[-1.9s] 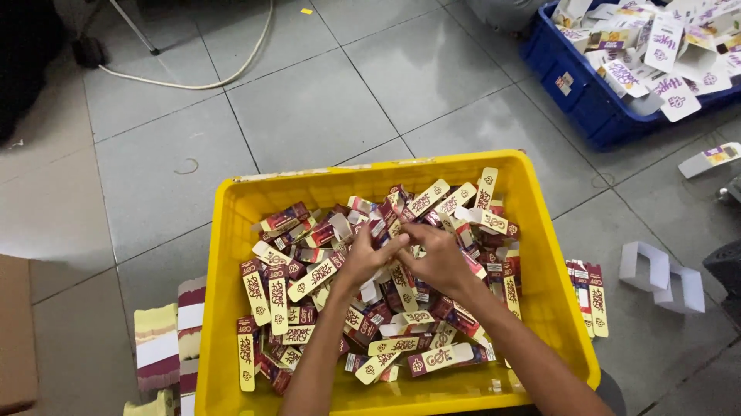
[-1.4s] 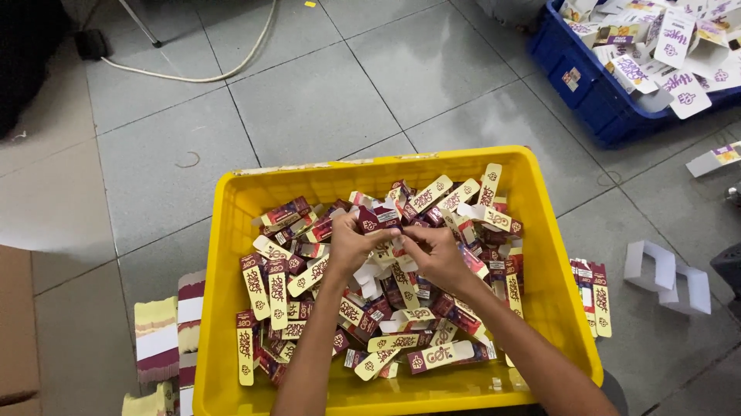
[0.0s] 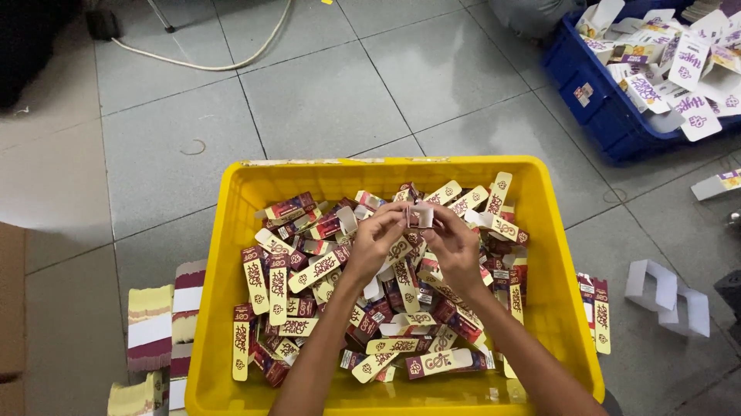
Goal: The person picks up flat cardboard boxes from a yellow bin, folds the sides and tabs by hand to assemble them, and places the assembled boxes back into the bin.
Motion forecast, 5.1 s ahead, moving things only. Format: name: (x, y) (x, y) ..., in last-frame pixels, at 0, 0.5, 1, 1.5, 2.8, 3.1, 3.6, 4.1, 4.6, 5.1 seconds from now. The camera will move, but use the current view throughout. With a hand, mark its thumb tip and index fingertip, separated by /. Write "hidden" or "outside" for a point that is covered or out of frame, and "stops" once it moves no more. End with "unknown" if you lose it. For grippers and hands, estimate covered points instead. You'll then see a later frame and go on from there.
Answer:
maroon and cream cardboard box: (417, 218) (417, 222) (416, 222) (412, 227) (416, 228) (414, 226) (412, 227) (409, 226) (403, 228) (412, 221)
left hand: (406, 223)/(414, 228) (424, 235)/(414, 232) (422, 232)/(418, 230) (418, 230)/(412, 233) (418, 231)/(411, 239) (417, 229)/(412, 237) (412, 232)/(407, 236) (410, 232)/(403, 239) (410, 235)/(401, 236) (413, 228)/(419, 224)
right hand: (424, 229)/(421, 206) (425, 233)/(424, 213) (434, 227)/(424, 215) (424, 233)/(417, 222) (424, 229)/(422, 220) (423, 230)/(422, 221) (423, 234)/(420, 225) (418, 233)/(415, 223) (415, 240)/(410, 230) (422, 230)/(423, 217)

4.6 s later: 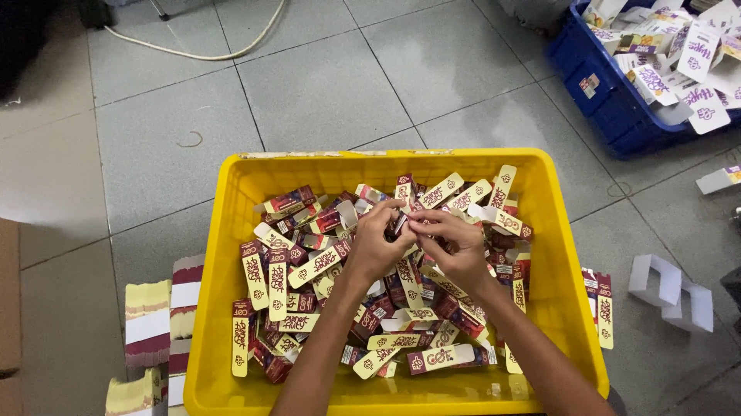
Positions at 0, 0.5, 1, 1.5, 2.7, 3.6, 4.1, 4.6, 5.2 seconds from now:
maroon and cream cardboard box: (403, 223) (412, 216) stops
left hand: (411, 230)/(401, 231) (413, 223)/(420, 219) (421, 228)/(409, 221) (412, 233)/(419, 229) (410, 233)/(408, 232) (408, 226)/(410, 224) (414, 231)/(418, 229) stops
right hand: (415, 235)/(411, 225) (422, 225)/(424, 211) (431, 216)/(433, 212) (433, 218)/(431, 213) (424, 227)/(424, 221) (422, 223)/(421, 213) (425, 226)/(430, 216) stops

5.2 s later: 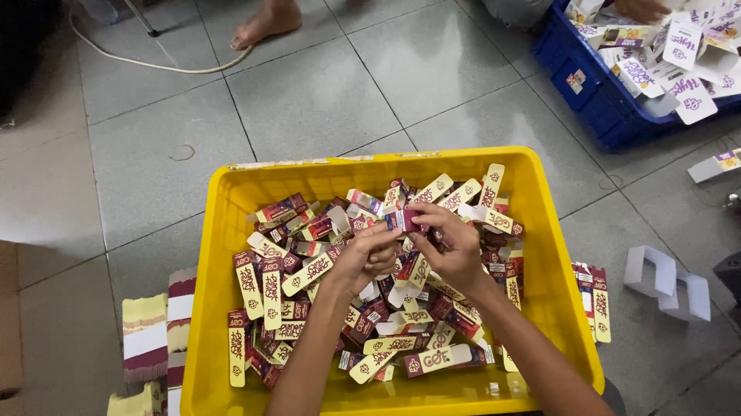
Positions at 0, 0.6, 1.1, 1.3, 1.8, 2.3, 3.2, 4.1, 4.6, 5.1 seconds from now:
maroon and cream cardboard box: (399, 221) (398, 221) (390, 232) (390, 233) (389, 234) (390, 228) (430, 238) stops
maroon and cream cardboard box: (596, 303) (596, 303) (596, 303) (596, 303) (596, 303) (596, 303) (596, 303) (614, 296) (656, 304) (491, 325)
left hand: (395, 233)/(405, 230) (397, 225)/(400, 228) (400, 242)/(397, 241) (400, 246)/(392, 244) (397, 247)/(376, 245) (383, 235)/(387, 233) (351, 228)/(363, 207) (414, 415)/(369, 411) (413, 415)/(371, 410) (429, 362)/(418, 330)
right hand: (409, 231)/(413, 219) (405, 230)/(410, 216) (405, 236)/(404, 239) (404, 237)/(401, 242) (402, 239)/(399, 241) (406, 235)/(400, 224) (621, 276)/(636, 263) (587, 303)/(610, 316) (615, 311)/(657, 296) (452, 333)/(484, 288)

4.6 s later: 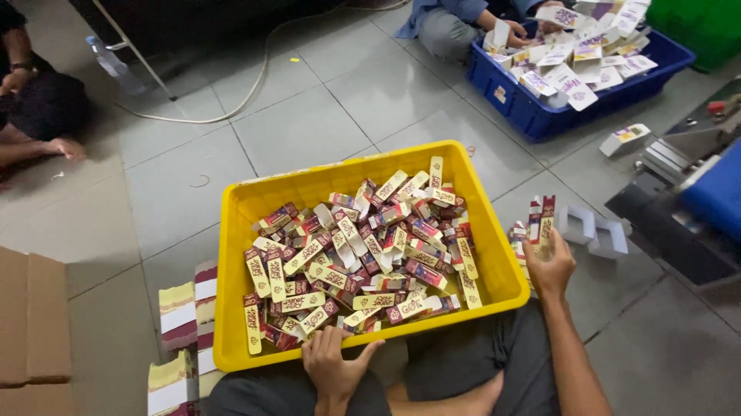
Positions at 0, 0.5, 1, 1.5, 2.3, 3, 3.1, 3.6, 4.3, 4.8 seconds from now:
maroon and cream cardboard box: (541, 226) (415, 240) (348, 234) (345, 241) (349, 238) (344, 241) (344, 241) (338, 235) (351, 240) (350, 239)
left hand: (382, 340)/(349, 340) (380, 279)/(371, 260) (344, 252)/(346, 258) (336, 253)/(335, 256) (339, 253)/(340, 247) (350, 252)/(343, 248) (347, 251)/(341, 250) (333, 247)/(332, 234) (341, 243)/(349, 241) (341, 245)/(349, 239)
right hand: (525, 244)/(551, 227) (398, 264)/(413, 225) (344, 258)/(355, 225) (337, 256)/(349, 228) (345, 254)/(354, 227) (346, 259)/(348, 254) (347, 259)/(346, 254) (343, 252)/(345, 224) (348, 249)/(352, 224) (353, 253)/(355, 229)

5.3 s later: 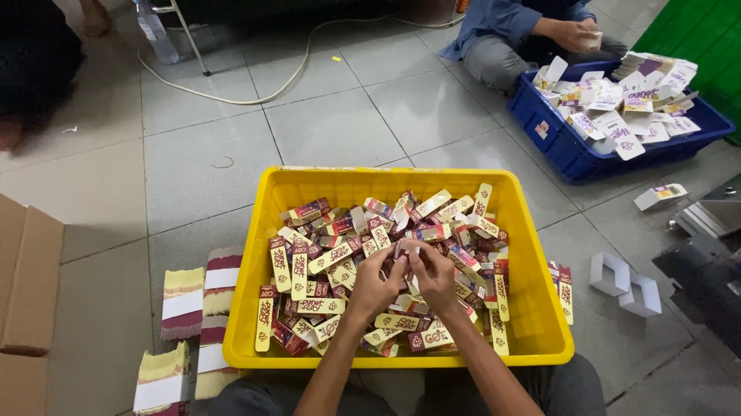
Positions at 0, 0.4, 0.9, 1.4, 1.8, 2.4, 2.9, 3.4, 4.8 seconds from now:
maroon and cream cardboard box: (404, 250) (389, 243) (382, 247) stops
left hand: (407, 261)/(408, 260) (400, 256)/(393, 248) (386, 260)/(384, 249) (381, 248)/(383, 246) (376, 249)/(379, 254) stops
right hand: (413, 252)/(403, 240) (398, 245)/(390, 231) (392, 246)/(386, 236) (392, 243)/(387, 233) (391, 244)/(381, 232) (392, 248)/(387, 240) (389, 250)/(387, 243) (393, 252)/(392, 240) (393, 242)/(392, 239)

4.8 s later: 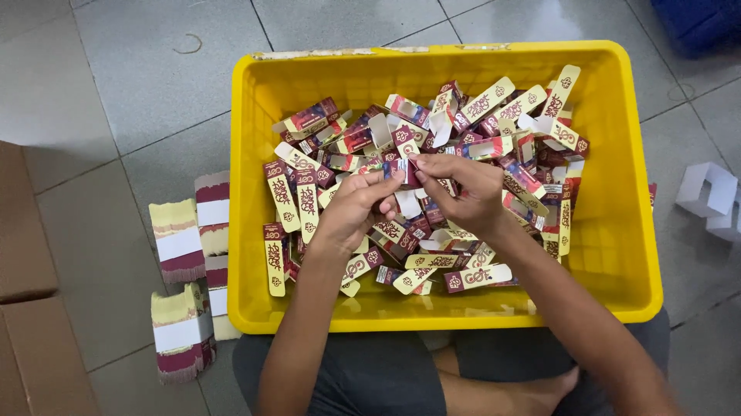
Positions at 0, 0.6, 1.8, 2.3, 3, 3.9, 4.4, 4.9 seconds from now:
maroon and cream cardboard box: (401, 173) (400, 172) (400, 173) (397, 166) (403, 167) (404, 169) (414, 136) (414, 136)
left hand: (399, 170)/(398, 189) (394, 170)/(395, 186) (398, 173)/(397, 192) (394, 167)/(393, 184) (397, 169)/(400, 183) (399, 170)/(406, 183) (340, 140)/(351, 139) (349, 144)/(351, 143)
right hand: (420, 170)/(419, 166) (411, 186)/(415, 172) (421, 173)/(421, 175) (413, 176)/(413, 167) (414, 174)/(416, 167) (418, 174)/(420, 168) (457, 128)/(513, 69) (655, 237)/(683, 228)

